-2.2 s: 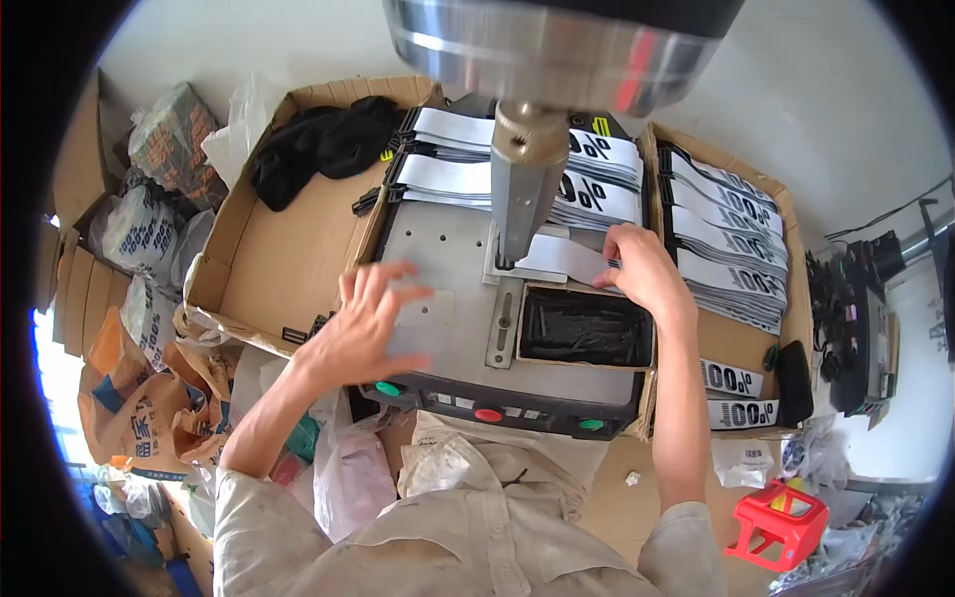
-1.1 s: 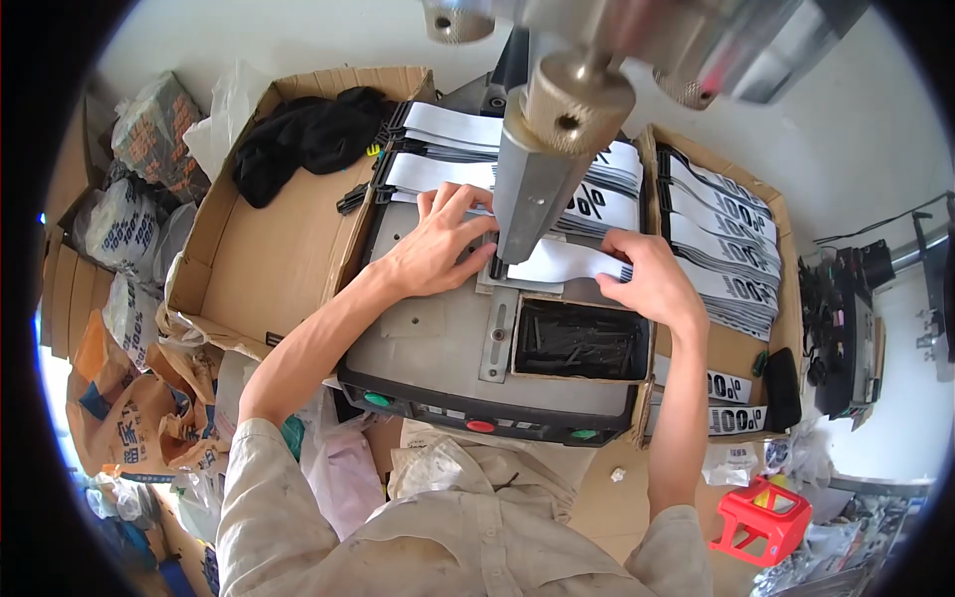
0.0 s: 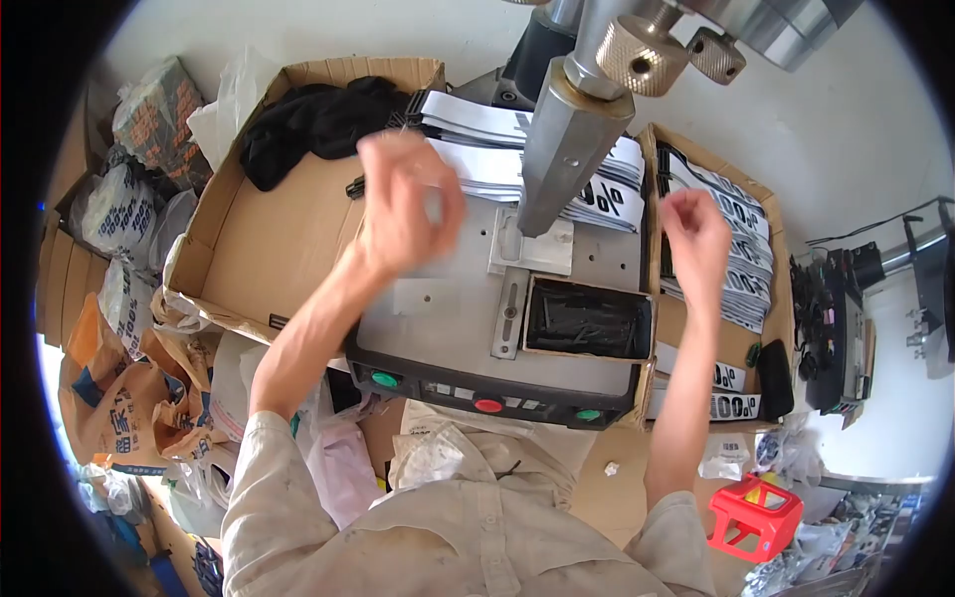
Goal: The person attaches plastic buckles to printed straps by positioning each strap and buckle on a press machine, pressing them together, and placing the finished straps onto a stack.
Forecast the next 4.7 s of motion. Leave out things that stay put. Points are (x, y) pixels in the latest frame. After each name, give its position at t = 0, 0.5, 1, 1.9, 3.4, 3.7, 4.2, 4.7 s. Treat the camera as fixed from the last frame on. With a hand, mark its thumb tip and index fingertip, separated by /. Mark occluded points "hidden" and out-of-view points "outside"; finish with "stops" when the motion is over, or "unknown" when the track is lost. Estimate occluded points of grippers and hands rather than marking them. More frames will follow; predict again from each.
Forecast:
left hand: (449, 175)/(452, 163) (533, 547)/(525, 540) (537, 553)/(529, 549) (541, 557)/(532, 557) (322, 297)/(324, 272) (327, 311)/(333, 283) (322, 314)/(327, 286) (321, 316)/(326, 289)
right hand: (663, 202)/(671, 200) (389, 465)/(388, 433) (337, 446)/(347, 393) (340, 448)/(372, 415) (656, 371)/(660, 348) (658, 382)/(657, 341) (659, 382)/(661, 339) (661, 377)/(662, 351)

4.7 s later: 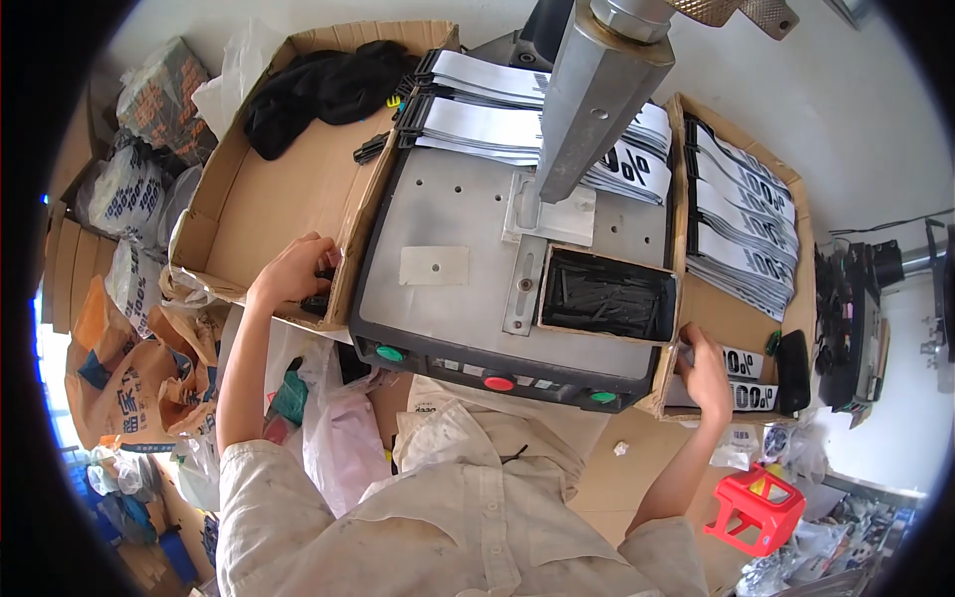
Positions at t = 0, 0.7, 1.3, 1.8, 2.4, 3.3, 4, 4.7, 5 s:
white printed strap: (728, 361) (731, 362) (699, 338) (696, 317) (626, 230) (613, 229) (567, 224) (544, 219) (597, 221)
black plastic buckle: (324, 272) (321, 258) (489, 199) (515, 196) (527, 205) stops
left hand: (326, 287)/(331, 258) (316, 252)/(316, 243) (482, 192)/(491, 178) (508, 210)/(521, 194) (485, 211)/(528, 207) (487, 210)/(536, 209) (497, 210)/(532, 208) stops
right hand: (681, 361)/(683, 334) (689, 347)/(692, 327) (710, 339)/(710, 314) (712, 318)/(719, 316) (673, 212)/(669, 190) (556, 212)/(555, 198) (596, 317)/(594, 302) (560, 205)/(557, 191) (557, 199)/(559, 179)

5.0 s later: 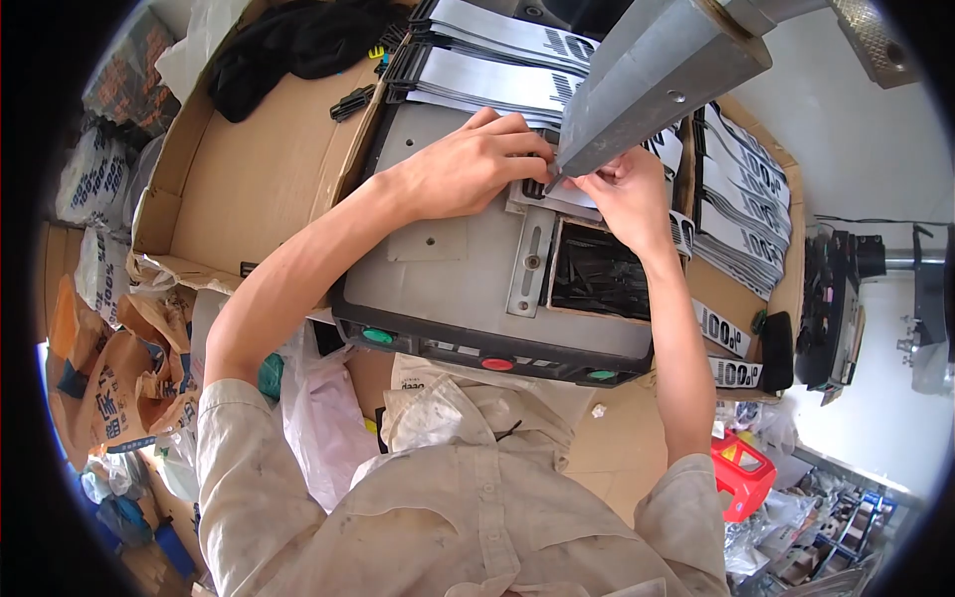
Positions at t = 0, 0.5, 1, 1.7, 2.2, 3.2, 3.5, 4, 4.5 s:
white printed strap: (670, 225) (661, 222) (667, 226) (660, 224) (644, 214) (575, 191) (580, 191) (570, 195) (566, 187)
black plastic buckle: (534, 181) (536, 181) (534, 182) (535, 181) (540, 176) (562, 191) (562, 191) (562, 191) (555, 184)
left hand: (506, 176)/(538, 177) (493, 178)/(536, 178) (500, 177)/(539, 177) (508, 178)/(530, 175) (494, 164)/(528, 162) (386, 355)/(436, 294) (457, 180)/(482, 127) (506, 146)/(533, 132) (518, 159)/(541, 143)
right hand: (569, 169)/(572, 147) (555, 198)/(558, 178) (570, 165)/(570, 160) (545, 186)/(557, 161) (529, 200)/(542, 165) (641, 223)/(654, 206) (641, 224)/(653, 206) (634, 224)/(648, 201) (641, 222)/(649, 199)

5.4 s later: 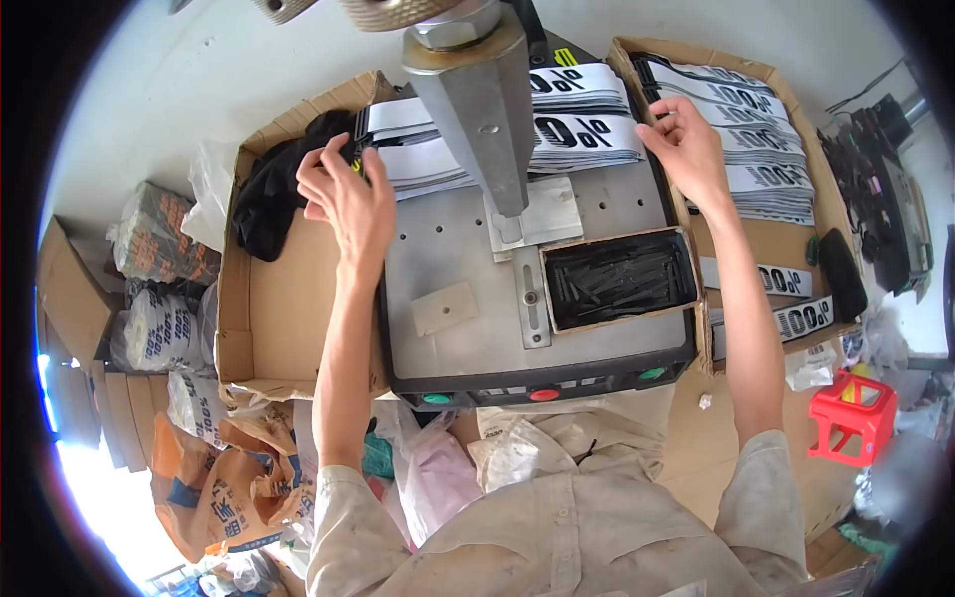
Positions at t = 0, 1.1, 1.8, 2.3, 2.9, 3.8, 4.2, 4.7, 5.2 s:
white printed strap: (770, 279) (770, 279) (770, 279) (764, 288) (743, 253) (563, 205) (567, 210) (582, 210) (575, 207)
black plastic buckle: hidden hidden (346, 321) (353, 267) (493, 218) (494, 222) stops
left hand: (372, 153)/(341, 136) (366, 342)/(380, 314) (348, 336)/(356, 306) (347, 256)/(346, 233) (493, 222)/(494, 203) (466, 236)/(503, 220) (473, 237)/(509, 222) stops
right hand: (639, 130)/(654, 111) (670, 578)/outside (756, 266)/(753, 238) (716, 305)/(709, 264) (738, 256)/(744, 248) (535, 203)/(532, 187) (540, 205)/(527, 187) (596, 293)/(593, 281) (596, 278)/(592, 269)

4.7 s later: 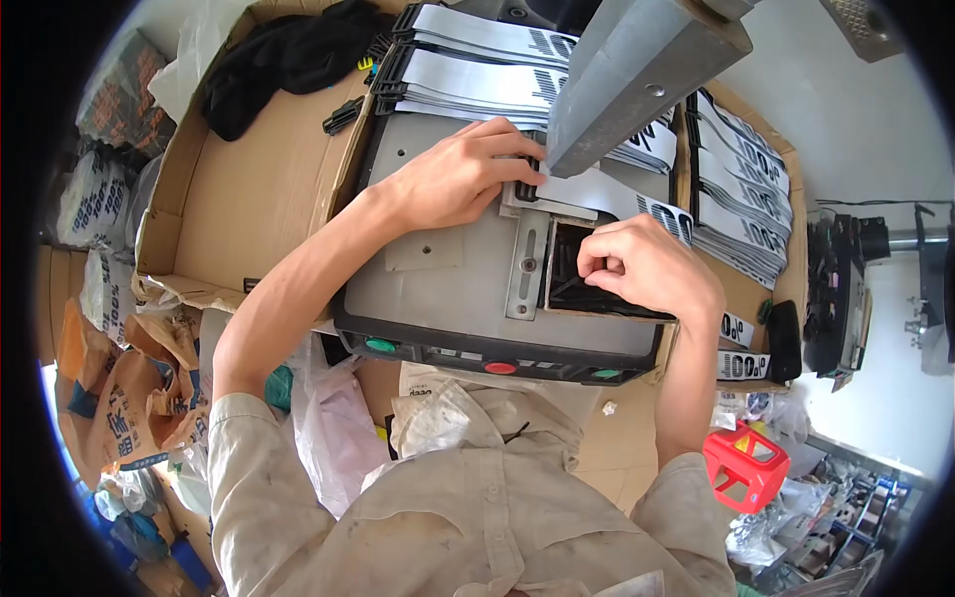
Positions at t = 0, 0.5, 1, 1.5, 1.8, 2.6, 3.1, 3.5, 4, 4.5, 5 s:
white printed strap: (621, 200) (615, 194) (579, 204) (659, 223) (661, 224) (658, 225) (651, 220) (662, 222) (672, 229) (672, 229) (616, 198)
black plastic buckle: (527, 181) (526, 181) (521, 185) (519, 185) (519, 185) (520, 186) (519, 176) (529, 171) (548, 187) stops
thin black plastic pin: hidden (601, 263) (548, 187) (547, 188) (549, 182) (539, 187) (533, 173) hidden hidden hidden hidden
left hand: (494, 179)/(534, 179) (496, 179)/(534, 175) (494, 182)/(532, 181) (491, 182)/(532, 181) (492, 185)/(533, 181) (493, 185)/(532, 181) (484, 182)/(510, 180) (487, 182)/(525, 179) (413, 371)/(466, 304) (445, 217)/(464, 165) (500, 170)/(524, 139)
right hand: (594, 283)/(596, 271) (609, 270)/(610, 260) (567, 181)/(564, 172) (556, 169)/(554, 161) (558, 170)/(555, 157) (548, 179)/(554, 147) (531, 192)/(546, 154) (526, 195)/(543, 158) (582, 582)/(573, 583) (737, 531)/(730, 530) (632, 223)/(640, 192)

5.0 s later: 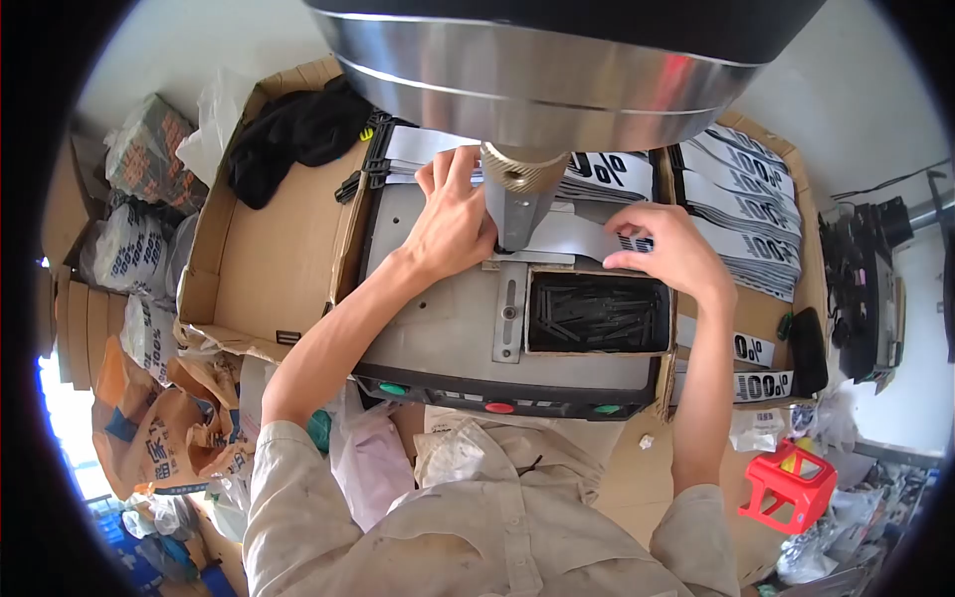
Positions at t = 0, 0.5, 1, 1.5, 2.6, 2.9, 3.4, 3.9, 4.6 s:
white printed strap: (588, 239) (581, 233) (580, 238) (496, 127) (545, 157) stops
black plastic buckle: (504, 245) (506, 241) (497, 232) (354, 113) (377, 140) stops
white printed strap: (740, 346) (740, 346) (740, 346) (740, 346) (703, 360) (760, 356) (719, 295) (719, 301) (725, 284)
black plastic buckle: hidden hidden hidden hidden hidden (322, 299) (400, 213) (479, 222) (488, 229)
left hand: (482, 227)/(499, 196) (490, 222)/(494, 201) (507, 228)/(515, 188) (371, 110)/(361, 83) (329, 317)/(325, 293) (323, 313)/(317, 297) (406, 222)/(412, 199) (483, 239)/(501, 228) (447, 235)/(500, 228)
right hand: (609, 260)/(616, 228) (602, 249)/(613, 225) (594, 254)/(604, 226) (659, 181)/(666, 171) (680, 345)/(684, 314) (696, 318)/(695, 290) (762, 250)/(749, 243) (756, 251)/(749, 249) (756, 242)/(751, 228)

